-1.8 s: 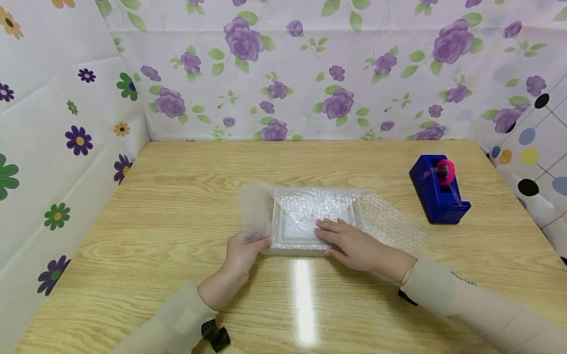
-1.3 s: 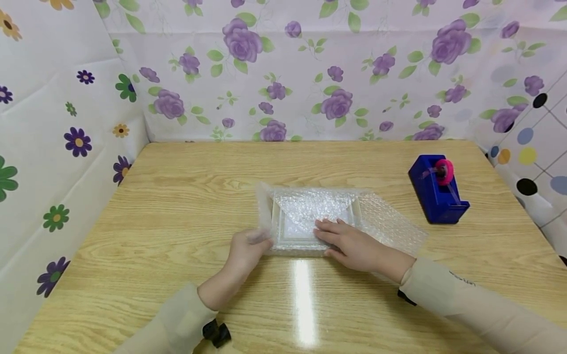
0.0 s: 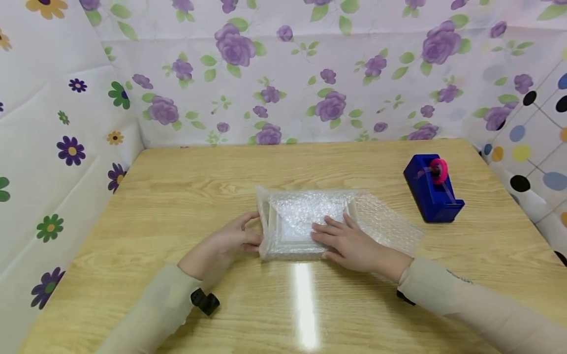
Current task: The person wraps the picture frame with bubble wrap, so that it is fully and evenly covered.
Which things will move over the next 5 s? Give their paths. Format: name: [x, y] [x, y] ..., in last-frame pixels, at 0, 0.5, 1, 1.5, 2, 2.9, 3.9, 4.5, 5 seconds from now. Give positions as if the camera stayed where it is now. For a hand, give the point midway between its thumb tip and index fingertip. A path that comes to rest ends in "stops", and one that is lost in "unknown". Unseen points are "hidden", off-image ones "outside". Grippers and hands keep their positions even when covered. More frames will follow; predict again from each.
left hand: [259, 224] [262, 223] [262, 213] [266, 214] [269, 216] [273, 216] unknown
right hand: [312, 242] [312, 243] [312, 243] [312, 243] [312, 243] [313, 244] [319, 247] [321, 231] [318, 239]

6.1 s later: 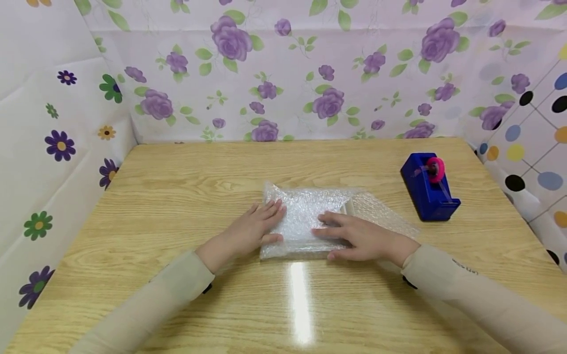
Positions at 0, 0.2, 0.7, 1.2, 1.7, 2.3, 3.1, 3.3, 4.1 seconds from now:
left hand: [282, 222] [285, 224] [288, 226] stops
right hand: [315, 242] [316, 241] [318, 242] [318, 239] [322, 223] [342, 220] [366, 244] stops

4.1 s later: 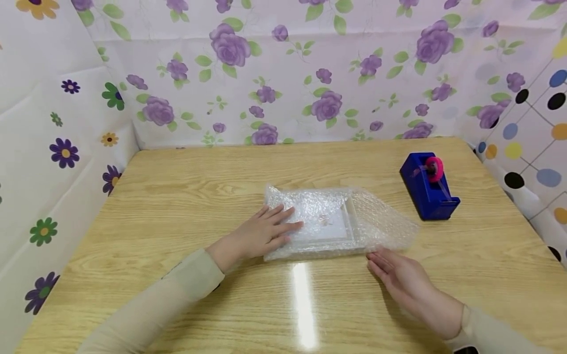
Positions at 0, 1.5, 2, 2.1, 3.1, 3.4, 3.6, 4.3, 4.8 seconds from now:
clear bubble wrap sheet: [331, 223] [331, 220] [327, 220] [326, 221] [318, 225] stops
right hand: [370, 245] [365, 228] [362, 227] [361, 228] [362, 237] [360, 236] [361, 233] [359, 216] [350, 218]

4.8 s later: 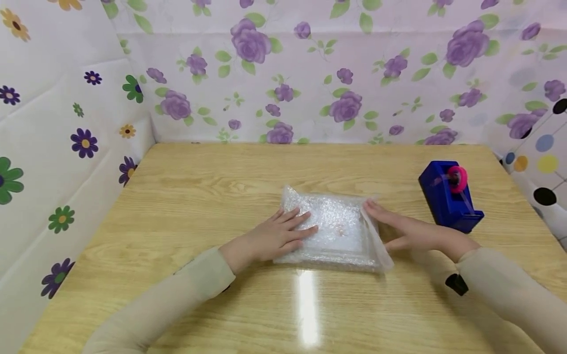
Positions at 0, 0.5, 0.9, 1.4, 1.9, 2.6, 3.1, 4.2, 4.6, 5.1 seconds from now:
clear bubble wrap sheet: [331, 231] [330, 230] [330, 230] [329, 230] [329, 231] [327, 229] [327, 219] [325, 219] [320, 215] [320, 216]
white picture frame: hidden [329, 230] [328, 230] [328, 230] [328, 231] [327, 229] [327, 220] [325, 220] [320, 216] [320, 217]
right hand: [366, 225] [361, 225] [359, 223] [353, 224] [349, 230] [342, 244] [339, 236] [345, 243] [343, 234] [343, 235]

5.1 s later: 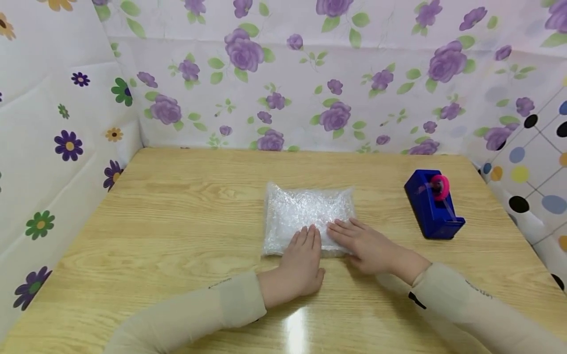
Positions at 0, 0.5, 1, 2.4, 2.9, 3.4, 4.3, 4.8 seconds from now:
strip of clear tape: hidden hidden hidden hidden hidden [452, 208] [459, 225] [458, 230]
left hand: [317, 248] [315, 245] [314, 243] [311, 238] stops
right hand: [333, 241] [335, 238] [395, 208] [441, 208] [441, 204] [444, 211] [451, 230] [451, 238]

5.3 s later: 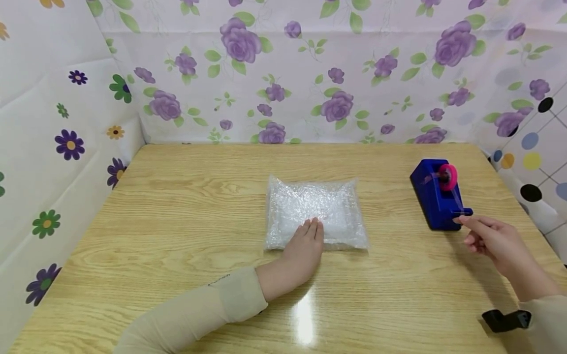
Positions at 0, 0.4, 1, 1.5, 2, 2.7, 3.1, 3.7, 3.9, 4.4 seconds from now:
strip of clear tape: [461, 217] [461, 216] [461, 216] [456, 224] [451, 225] [430, 224] [422, 217] [392, 212] [385, 210] [366, 210]
right hand: [450, 217] [450, 215] [451, 214] [446, 224] [444, 226] [425, 229] [413, 220] [385, 215] [377, 213] [358, 211]

